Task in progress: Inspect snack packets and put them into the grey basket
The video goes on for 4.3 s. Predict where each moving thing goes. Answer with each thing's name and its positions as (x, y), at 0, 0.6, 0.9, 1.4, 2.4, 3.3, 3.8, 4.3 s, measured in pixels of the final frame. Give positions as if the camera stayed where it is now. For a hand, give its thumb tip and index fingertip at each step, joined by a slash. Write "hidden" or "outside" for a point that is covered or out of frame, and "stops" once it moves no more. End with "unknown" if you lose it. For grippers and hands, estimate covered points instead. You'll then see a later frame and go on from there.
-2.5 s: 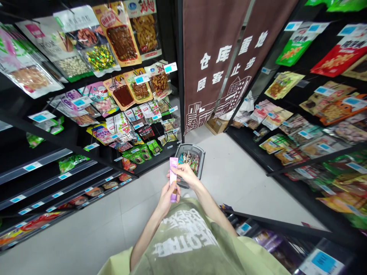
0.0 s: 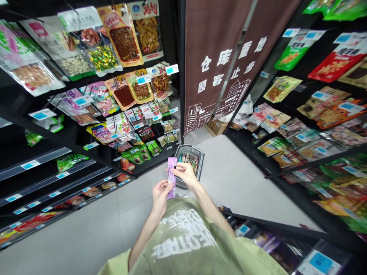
long purple snack packet: (171, 177) (174, 170) (170, 169) (167, 171) (170, 171) stops
left hand: (173, 183)/(170, 181) (174, 182)/(172, 178) (167, 180)/(164, 177) (156, 174)/(155, 172) stops
right hand: (172, 170)/(169, 167) (176, 164)/(173, 163) (171, 172)/(171, 168) (169, 173)/(171, 168) (168, 176)/(169, 173) stops

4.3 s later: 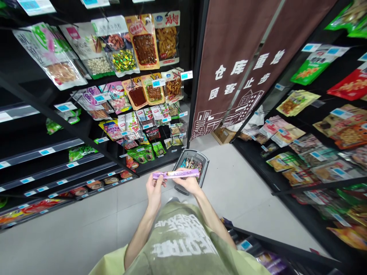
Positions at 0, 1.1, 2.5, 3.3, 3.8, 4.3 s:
long purple snack packet: (176, 174) (183, 171) (185, 172) (207, 170) (274, 255) (277, 254)
left hand: (163, 175)/(161, 174) (174, 181)/(174, 176) (185, 188)/(181, 181) (192, 164)/(190, 162) (198, 164)/(198, 164) (196, 164)/(194, 166)
right hand: (173, 177)/(174, 176) (176, 169)/(179, 174) (190, 161)/(181, 167) (208, 169)/(205, 165) (273, 261)/(275, 259) (300, 274)/(293, 263)

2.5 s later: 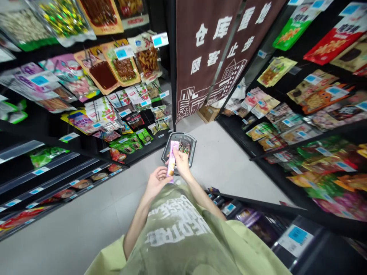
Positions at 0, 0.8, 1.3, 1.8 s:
long purple snack packet: (172, 161) (194, 154) (253, 213) (256, 211)
left hand: (173, 178)/(169, 171) (179, 151)/(177, 149) (185, 149)/(185, 150) (183, 150)/(181, 151)
right hand: (175, 149)/(167, 157) (195, 154)/(192, 150) (253, 218)/(254, 216) (272, 222)/(267, 215)

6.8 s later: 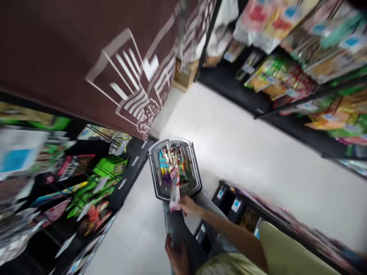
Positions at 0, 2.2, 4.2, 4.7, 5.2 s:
pink fruit candy bag: (175, 191) hidden hidden hidden outside

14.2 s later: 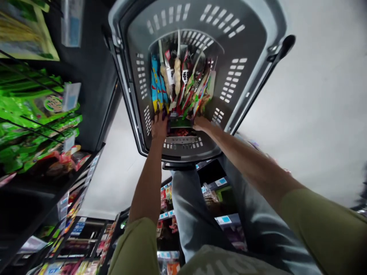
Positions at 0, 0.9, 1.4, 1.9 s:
bunch of small dark purple packets: (163, 115) (166, 121) (166, 121) (165, 125)
left hand: (165, 123)/(168, 116) (171, 135)/(172, 130) (171, 133)/(173, 130) (174, 141)/(175, 141)
right hand: (192, 126)/(192, 119) (192, 129)/(190, 126) (178, 131)/(175, 126) (184, 141)/(181, 130)

